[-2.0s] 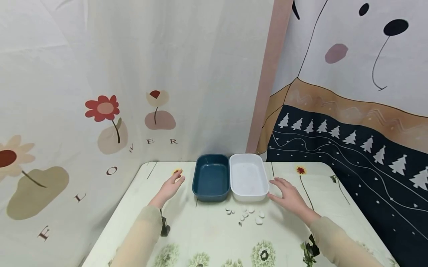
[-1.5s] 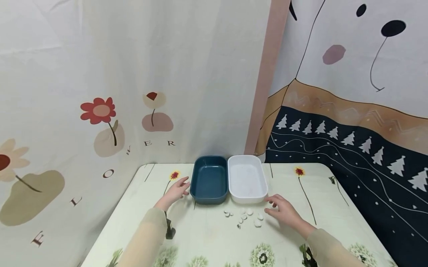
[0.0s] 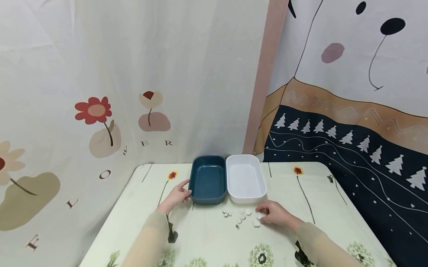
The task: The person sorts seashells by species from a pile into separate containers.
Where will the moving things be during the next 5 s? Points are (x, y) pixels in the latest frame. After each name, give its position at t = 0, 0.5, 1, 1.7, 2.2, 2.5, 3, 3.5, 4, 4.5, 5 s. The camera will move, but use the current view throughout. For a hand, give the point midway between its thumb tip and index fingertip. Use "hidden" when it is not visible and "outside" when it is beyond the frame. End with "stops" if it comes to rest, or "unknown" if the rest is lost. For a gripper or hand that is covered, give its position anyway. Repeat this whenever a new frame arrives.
white seashell: (259, 217) (259, 216) (259, 216) (259, 208) (260, 201) (258, 197) (253, 189) (249, 183) (246, 181) (244, 180) (241, 180)
right hand: (253, 217) (252, 218) (252, 217) (253, 209) (253, 203) (252, 198) (247, 190) (242, 184) (240, 182) (238, 181) (235, 181)

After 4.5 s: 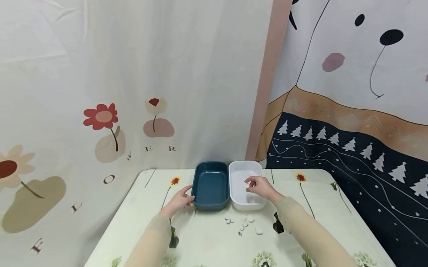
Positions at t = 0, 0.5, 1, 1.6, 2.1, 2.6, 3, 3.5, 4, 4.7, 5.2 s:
white seashell: (247, 185) (244, 185) (247, 195) stops
white seashell: (259, 231) (259, 231) (259, 231) (259, 231) (259, 231) (259, 231) (259, 231) (258, 229) (257, 229) (256, 224) (256, 217)
right hand: (240, 187) (238, 186) (240, 187) (247, 201) (250, 219) (253, 228) (252, 230) (251, 232) (250, 232) (250, 227) (249, 219)

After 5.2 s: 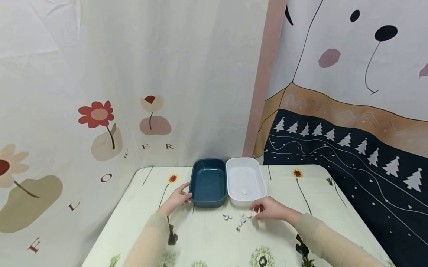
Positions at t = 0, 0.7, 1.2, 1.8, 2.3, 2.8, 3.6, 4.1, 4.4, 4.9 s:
white seashell: (253, 214) (253, 199) (251, 189) (252, 182) stops
right hand: (247, 215) (247, 201) (244, 192) (246, 184) (245, 182) (246, 181) (245, 196) (245, 213) (243, 217) (243, 216)

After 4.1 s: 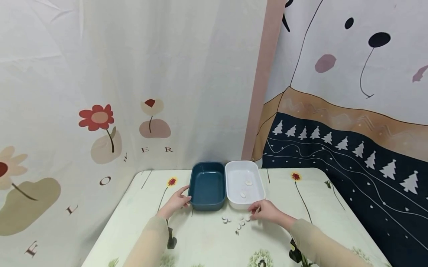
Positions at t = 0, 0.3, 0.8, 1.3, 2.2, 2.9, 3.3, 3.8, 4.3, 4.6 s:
white seashell: (247, 218) (247, 218) (247, 218) (248, 217) (249, 219) (250, 219) (251, 216) (251, 203) (248, 190) (249, 187)
right hand: (244, 216) (242, 220) (242, 219) (241, 220) (243, 222) (244, 220) (244, 218) (244, 205) (242, 192) (242, 188)

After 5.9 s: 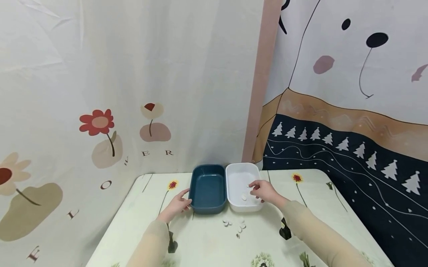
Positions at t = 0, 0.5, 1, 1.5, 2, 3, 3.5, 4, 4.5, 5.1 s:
white seashell: (243, 225) (243, 225) (243, 225) (243, 224) (242, 223) (243, 221) (243, 221) (244, 220) (245, 213) (245, 197)
right hand: (244, 190) (241, 207) (237, 220) (235, 222) (234, 221) (235, 223) (236, 223) (237, 223) (238, 214) (239, 199)

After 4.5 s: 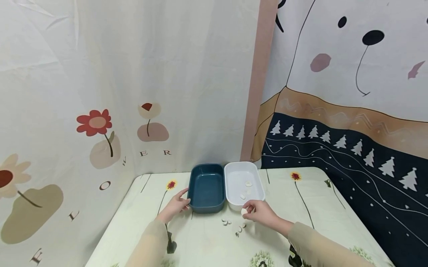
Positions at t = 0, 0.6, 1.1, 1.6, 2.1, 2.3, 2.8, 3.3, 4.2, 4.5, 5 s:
white seashell: (244, 211) (243, 196) (241, 189) (239, 187) (237, 195) stops
right hand: (237, 213) (238, 198) (234, 191) (235, 187) (236, 188) (238, 191) (239, 205) (238, 223) (238, 228) stops

